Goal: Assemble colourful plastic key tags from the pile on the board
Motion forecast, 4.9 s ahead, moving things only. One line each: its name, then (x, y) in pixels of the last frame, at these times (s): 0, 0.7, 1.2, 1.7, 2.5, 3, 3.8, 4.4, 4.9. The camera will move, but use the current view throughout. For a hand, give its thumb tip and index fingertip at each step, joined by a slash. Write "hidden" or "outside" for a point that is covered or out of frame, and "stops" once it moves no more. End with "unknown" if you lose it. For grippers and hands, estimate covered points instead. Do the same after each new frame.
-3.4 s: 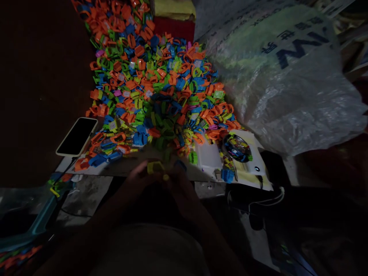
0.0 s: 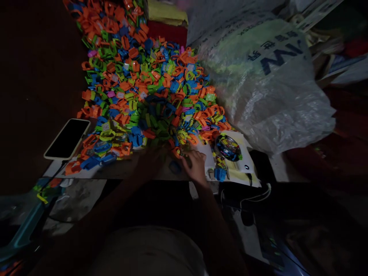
yellow plastic tag: hidden (162, 162) (163, 171) (158, 172) (158, 172) (158, 172) (109, 134) (106, 131) (106, 131)
small yellow plastic key: hidden (177, 166) (174, 174) (166, 178) (172, 176) hidden hidden hidden hidden
right hand: (182, 156)/(181, 154) (182, 167)/(180, 168) (168, 179)/(169, 168) (171, 178)/(166, 172) (173, 179)/(173, 177) (171, 180)/(170, 179) (163, 175)/(169, 162) (182, 160)/(182, 159) (173, 156)/(170, 157)

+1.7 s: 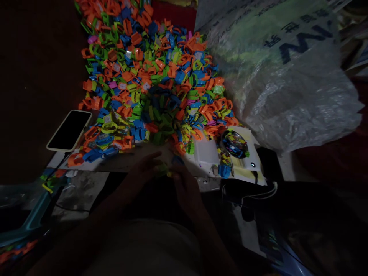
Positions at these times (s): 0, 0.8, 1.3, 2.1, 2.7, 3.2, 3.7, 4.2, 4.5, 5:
yellow plastic tag: (161, 169) (162, 169) (161, 170) (108, 126) (105, 123) stops
blue plastic tag: (138, 133) (138, 133) (138, 133) (138, 133) (138, 133) (139, 131) (137, 127) (151, 151) (147, 156) (155, 162)
small yellow plastic key: hidden hidden hidden hidden hidden hidden hidden (169, 162) (167, 173) (177, 177)
left hand: (162, 166)/(161, 153) (167, 179)/(158, 152) (166, 178)/(159, 152) (120, 134)/(119, 126) (134, 136)/(135, 131) (136, 138)/(135, 128) (135, 132)/(135, 121) (149, 153)/(148, 146) (154, 157)/(147, 149) (157, 167)/(157, 154)
right hand: (174, 174)/(169, 168) (177, 175)/(177, 173) (174, 176)/(174, 175) (166, 170)/(172, 157) (186, 156)/(185, 155) (176, 151)/(174, 152) (179, 150)/(179, 148) (164, 163)/(166, 159) (161, 175)/(163, 170) (168, 178)/(164, 173)

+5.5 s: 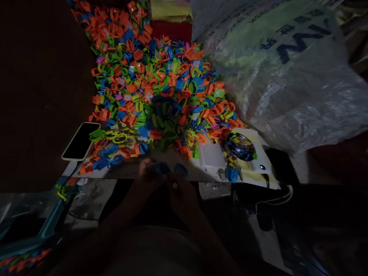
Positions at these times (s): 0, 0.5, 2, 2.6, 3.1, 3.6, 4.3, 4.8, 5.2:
blue plastic tag: (160, 169) (162, 170) (163, 172) (163, 176) (132, 153) (102, 132) (112, 135) stops
blue plastic tag: (181, 169) (181, 169) (181, 169) (181, 169) (181, 169) (181, 169) (179, 171) (171, 168) (169, 171)
small yellow plastic key: hidden hidden hidden hidden hidden hidden (191, 168) (173, 174) (181, 172)
left hand: (167, 176)/(156, 162) (162, 169)/(155, 168) (165, 182)/(169, 176) (163, 183)/(169, 183) (162, 187)/(163, 188) (112, 133)/(99, 124) (177, 172)/(180, 168) (171, 166)/(173, 164) (170, 177)/(172, 169)
right hand: (170, 182)/(165, 177) (170, 181)/(165, 180) (176, 181)/(175, 176) (176, 184)/(168, 179) (167, 191)/(166, 194) (198, 144)/(199, 143) (198, 173)/(201, 173) (177, 179)/(181, 180) (185, 174)/(180, 168)

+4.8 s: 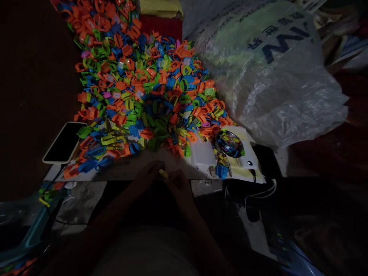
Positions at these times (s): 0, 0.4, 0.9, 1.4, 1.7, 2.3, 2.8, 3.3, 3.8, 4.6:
blue plastic tag: (160, 168) (157, 172) (158, 172) (157, 173) (152, 182) (85, 131) (90, 129) stops
blue plastic tag: (134, 131) (134, 131) (134, 131) (134, 131) (134, 131) (134, 131) (136, 149) (152, 164) (153, 170) (151, 171)
small yellow plastic key: (163, 174) (171, 171) (170, 175) (169, 173) hidden hidden hidden hidden hidden hidden
small yellow plastic key: hidden hidden hidden hidden hidden hidden (183, 152) (167, 175) (171, 175) hidden
left hand: (162, 165)/(164, 164) (160, 177)/(163, 168) (160, 181)/(166, 176) (161, 179)/(166, 177) (161, 183)/(162, 180) (94, 135)/(86, 127) (138, 149)/(138, 150) (152, 163)/(149, 152) (159, 178)/(148, 162) (158, 176)/(153, 164)
right hand: (167, 178)/(172, 180) (175, 174)/(170, 167) (176, 176)/(169, 172) (170, 180)/(166, 173) (164, 187)/(165, 190) (178, 143)/(175, 141) (180, 156)/(182, 156) (161, 176)/(165, 175) (170, 177)/(171, 173) (164, 181)/(163, 175)

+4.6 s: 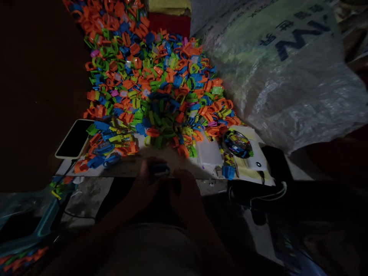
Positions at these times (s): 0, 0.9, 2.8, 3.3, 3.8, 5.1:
blue plastic tag: (159, 169) (159, 174) (100, 131) (102, 127) stops
orange plastic tag: (183, 151) (183, 151) (183, 151) (184, 151) (171, 149) (161, 181)
small yellow plastic key: hidden hidden hidden hidden (178, 166) (171, 184)
left hand: (165, 173)/(160, 162) (167, 180)/(160, 169) (109, 134)/(98, 122) (182, 152)/(188, 146) (167, 155)/(165, 152) (158, 184)/(163, 180)
right hand: (172, 179)/(170, 173) (174, 179)/(170, 177) (194, 150)/(194, 147) (188, 145)/(189, 144) (179, 169)/(177, 163) (166, 187)/(157, 179)

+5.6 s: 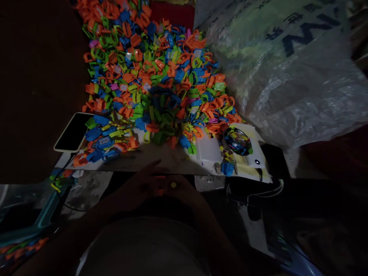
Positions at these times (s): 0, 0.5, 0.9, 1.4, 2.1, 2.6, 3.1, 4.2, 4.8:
orange plastic tag: (160, 185) (153, 165) (156, 172) (155, 172) (154, 180) (155, 178) (155, 177) (99, 121) (107, 125)
small yellow plastic key: (173, 185) (160, 185) (168, 171) (168, 176) (169, 180) (167, 178) (167, 178) hidden hidden
left hand: (161, 188)/(160, 193) (156, 169)/(154, 163) (159, 177)/(159, 163) (158, 177)/(153, 160) (160, 186)/(158, 172) (161, 184)/(158, 172) (161, 183)/(157, 170) (110, 124)/(106, 121) (176, 148)/(181, 147)
right hand: (161, 188)/(160, 188) (156, 189)/(159, 171) (173, 173)/(169, 169) (170, 179)/(170, 177) (173, 183)/(168, 181) (169, 183)/(164, 181) (167, 181)/(166, 184) (201, 142)/(197, 140) (199, 143)/(192, 139)

